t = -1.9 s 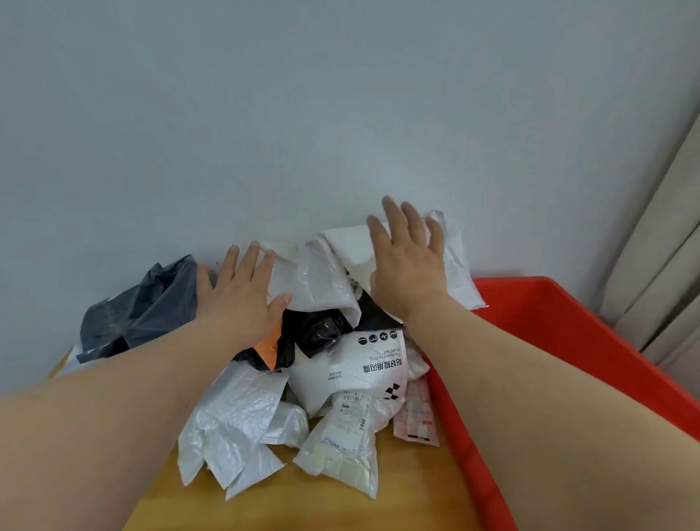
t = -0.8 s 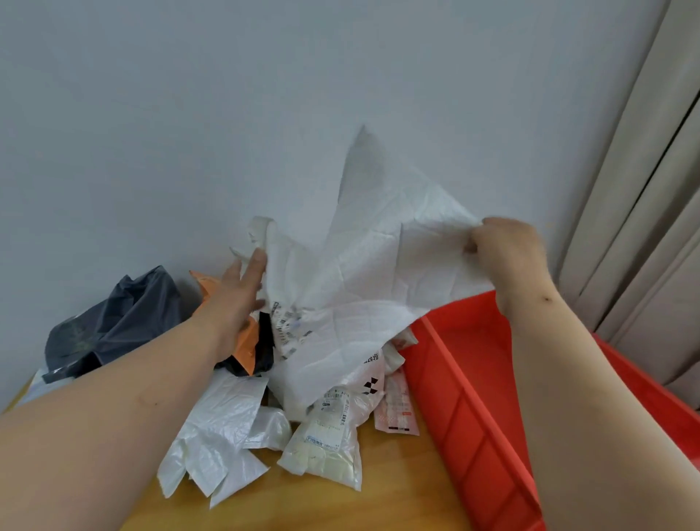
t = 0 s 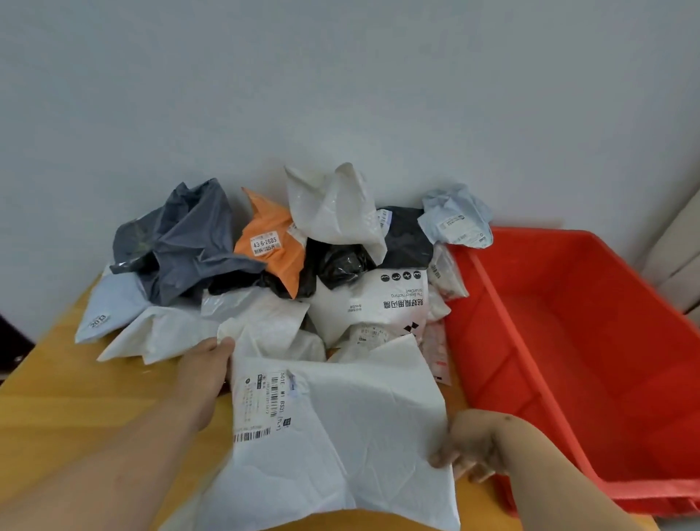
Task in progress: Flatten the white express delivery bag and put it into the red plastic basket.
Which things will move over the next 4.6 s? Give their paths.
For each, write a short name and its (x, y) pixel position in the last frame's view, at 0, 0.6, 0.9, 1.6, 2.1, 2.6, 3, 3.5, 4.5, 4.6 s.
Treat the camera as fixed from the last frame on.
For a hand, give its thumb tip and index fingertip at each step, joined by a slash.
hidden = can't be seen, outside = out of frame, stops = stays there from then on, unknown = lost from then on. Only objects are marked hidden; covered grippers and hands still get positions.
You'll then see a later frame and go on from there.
large white express delivery bag: (334, 443) (348, 468) (346, 469) (352, 520) (353, 504) (352, 514) (352, 514) (352, 514) (346, 480) (349, 484)
left hand: (229, 340)/(241, 351) (259, 368)/(258, 386) (250, 377)/(248, 391) (268, 464)/(281, 449) (281, 474)/(248, 436) (315, 485)/(301, 433) (327, 516)/(303, 443) (326, 504)/(301, 434) (322, 447)/(309, 404) (325, 441)/(310, 400)
right hand: (440, 473)/(438, 448) (408, 420)/(406, 413) (413, 407)/(411, 400) (428, 456)/(434, 440) (433, 446)/(457, 433) (371, 492)/(387, 436) (367, 489)/(384, 439) (360, 481)/(380, 435) (359, 437)/(377, 402) (356, 434)/(368, 398)

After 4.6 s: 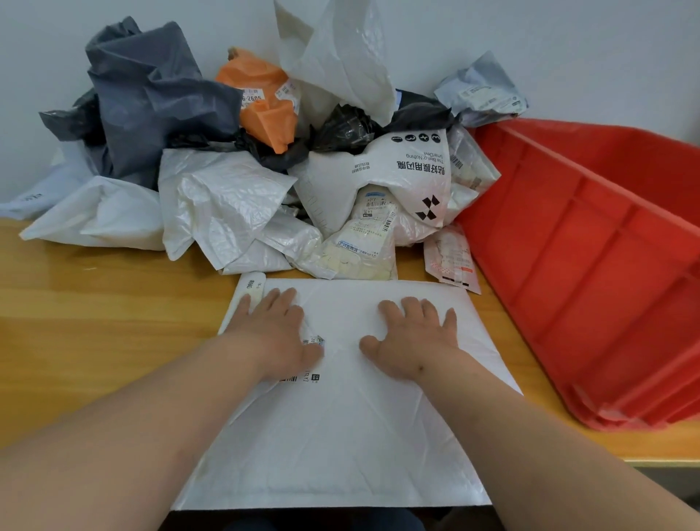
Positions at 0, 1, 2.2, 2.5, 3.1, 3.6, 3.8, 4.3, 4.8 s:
large white express delivery bag: (350, 378) (350, 378) (350, 378) (350, 378) (350, 378) (350, 378) (350, 378) (350, 378) (350, 421)
left hand: (322, 340)/(303, 300) (338, 401)/(316, 328) (322, 493)/(302, 365) (331, 433)/(309, 352) (340, 348)/(321, 334) (351, 317)/(329, 290) (350, 341)/(336, 296) (292, 368)/(269, 320) (228, 369)/(222, 358)
right hand: (364, 333)/(379, 298) (379, 321)/(401, 306) (376, 431)/(415, 358) (378, 402)/(414, 353) (339, 352)/(353, 306) (362, 323)/(393, 291) (362, 326)/(395, 294) (358, 366)/(388, 322) (434, 377)/(473, 337)

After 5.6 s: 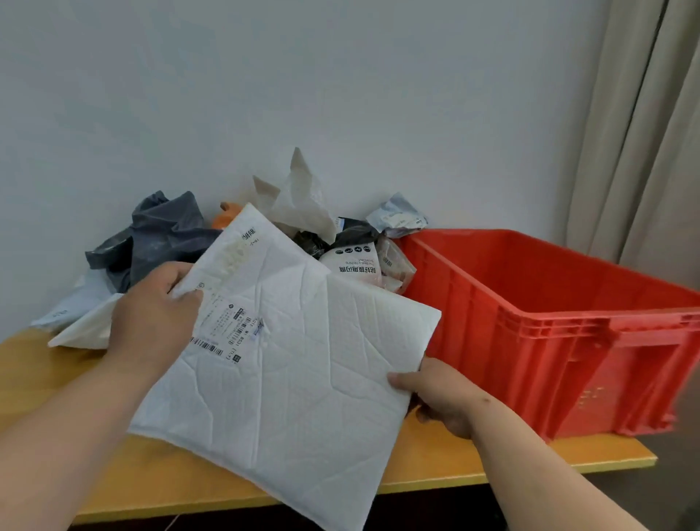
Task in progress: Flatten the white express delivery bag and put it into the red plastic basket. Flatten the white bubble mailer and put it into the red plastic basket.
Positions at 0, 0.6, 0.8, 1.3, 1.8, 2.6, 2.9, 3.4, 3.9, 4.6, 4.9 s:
large white express delivery bag: (290, 367) (461, 167) (526, 164) (573, 239) (530, 297) (509, 297) (509, 297) hidden hidden hidden hidden
white bubble mailer with two labels: (295, 203) (295, 203) (295, 203) (295, 203) (295, 203) (295, 203) (295, 203) (290, 193) (300, 242) (307, 349) (311, 336)
left hand: (197, 288)/(205, 274) (382, 233)/(356, 173) (442, 256)/(417, 225) (505, 265)/(492, 256) (514, 280)/(492, 282) (337, 282)/(328, 272) (291, 269)/(283, 257) (282, 277)/(281, 267) (219, 241)/(217, 248) (249, 334)/(253, 325) (234, 342)/(238, 323)
right hand: (386, 379)/(388, 368) (498, 247)/(495, 244) (545, 232)/(548, 227) (605, 266)/(593, 254) (552, 291)/(558, 301) (347, 261)/(348, 257) (316, 249)/(312, 235) (326, 227)/(321, 214) (359, 253)/(351, 250) (372, 373)/(368, 365) (388, 371)/(381, 360)

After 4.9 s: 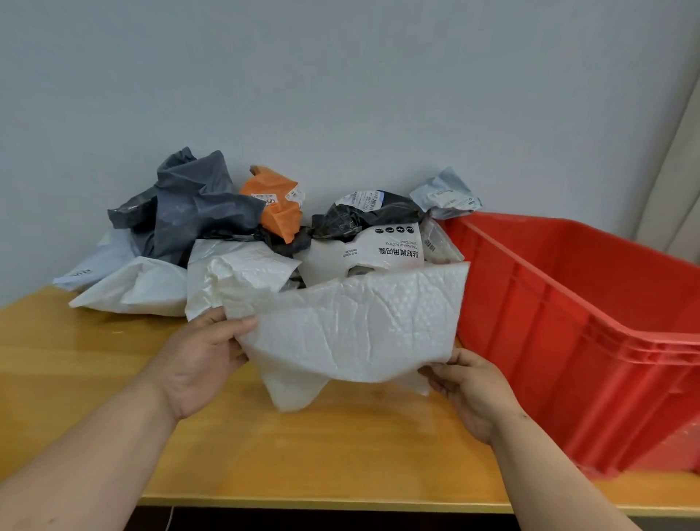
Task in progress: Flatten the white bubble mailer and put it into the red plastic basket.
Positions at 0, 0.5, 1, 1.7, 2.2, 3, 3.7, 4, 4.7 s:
white bubble mailer with two labels: (352, 328) (336, 449) (331, 459) (336, 433) (339, 443) (339, 443) (339, 443) (334, 467) (305, 477)
left hand: (265, 329)/(269, 304) (282, 399)/(276, 387) (280, 402)/(289, 361) (313, 373)/(315, 335) (329, 405)/(320, 368) (317, 393)/(301, 360) (333, 423)/(318, 383) (336, 465)/(324, 400) (286, 464)/(310, 391)
right hand: (432, 374)/(425, 360) (408, 420)/(407, 377) (407, 388)/(405, 372) (356, 382)/(370, 352) (339, 411)/(364, 371) (356, 401)/(383, 370) (347, 417)/(363, 385) (363, 470)/(367, 401) (322, 448)/(334, 397)

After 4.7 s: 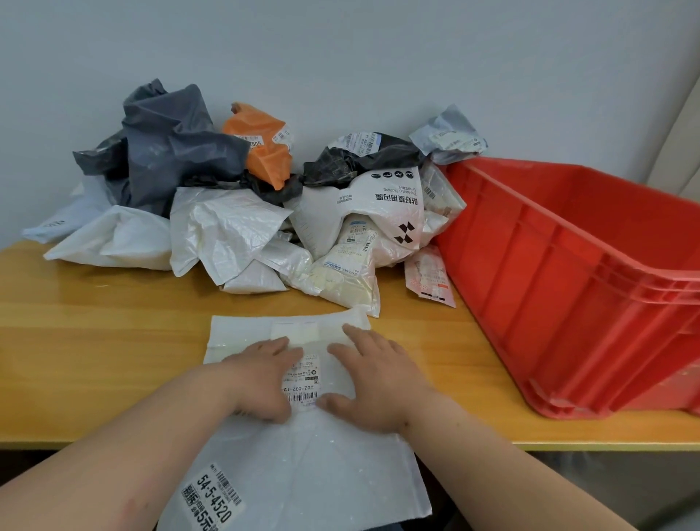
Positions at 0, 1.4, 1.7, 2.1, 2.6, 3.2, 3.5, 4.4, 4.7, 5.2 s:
white bubble mailer with two labels: (301, 422) (321, 387) (336, 394) (356, 409) (324, 386) (317, 383) stops
small glossy white bubble mailer: (226, 231) (226, 231) (226, 231) (226, 231) (226, 231) (226, 231) (226, 231) (226, 231) (226, 231) (251, 227)
left hand: (282, 410)/(305, 341) (311, 400)/(295, 334) (324, 397)/(304, 359) (322, 437)/(335, 358) (302, 368)/(288, 330) (320, 377)/(303, 329) (308, 344)/(289, 301) (251, 294)/(236, 267) (224, 280)/(220, 257) (193, 241)/(202, 219)
right hand: (318, 395)/(330, 346) (329, 381)/(353, 330) (359, 376)/(363, 358) (368, 402)/(358, 369) (350, 366)/(367, 333) (331, 365)/(352, 328) (324, 359)/(345, 328) (251, 261)/(258, 236) (257, 244)/(254, 235) (308, 245)/(310, 227)

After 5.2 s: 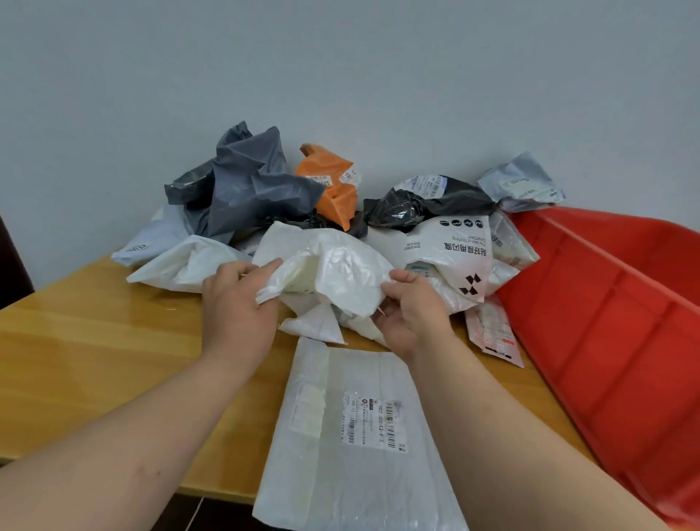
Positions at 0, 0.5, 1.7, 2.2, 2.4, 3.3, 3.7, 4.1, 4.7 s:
small glossy white bubble mailer: (323, 268) (392, 286) (383, 430) stops
left hand: (273, 283)/(282, 261) (318, 231)/(313, 232) (380, 409)/(368, 373) (383, 414)/(368, 374) (383, 416)/(368, 377) (387, 411)/(370, 365) (384, 403)/(367, 364) (384, 416)/(367, 365) (386, 437)/(356, 381)
right hand: (380, 294)/(385, 275) (455, 309)/(469, 309) (401, 414)/(421, 370) (398, 417)/(413, 381) (398, 421)/(411, 385) (396, 414)/(411, 370) (392, 405)/(403, 369) (393, 405)/(403, 370) (395, 439)/(400, 397)

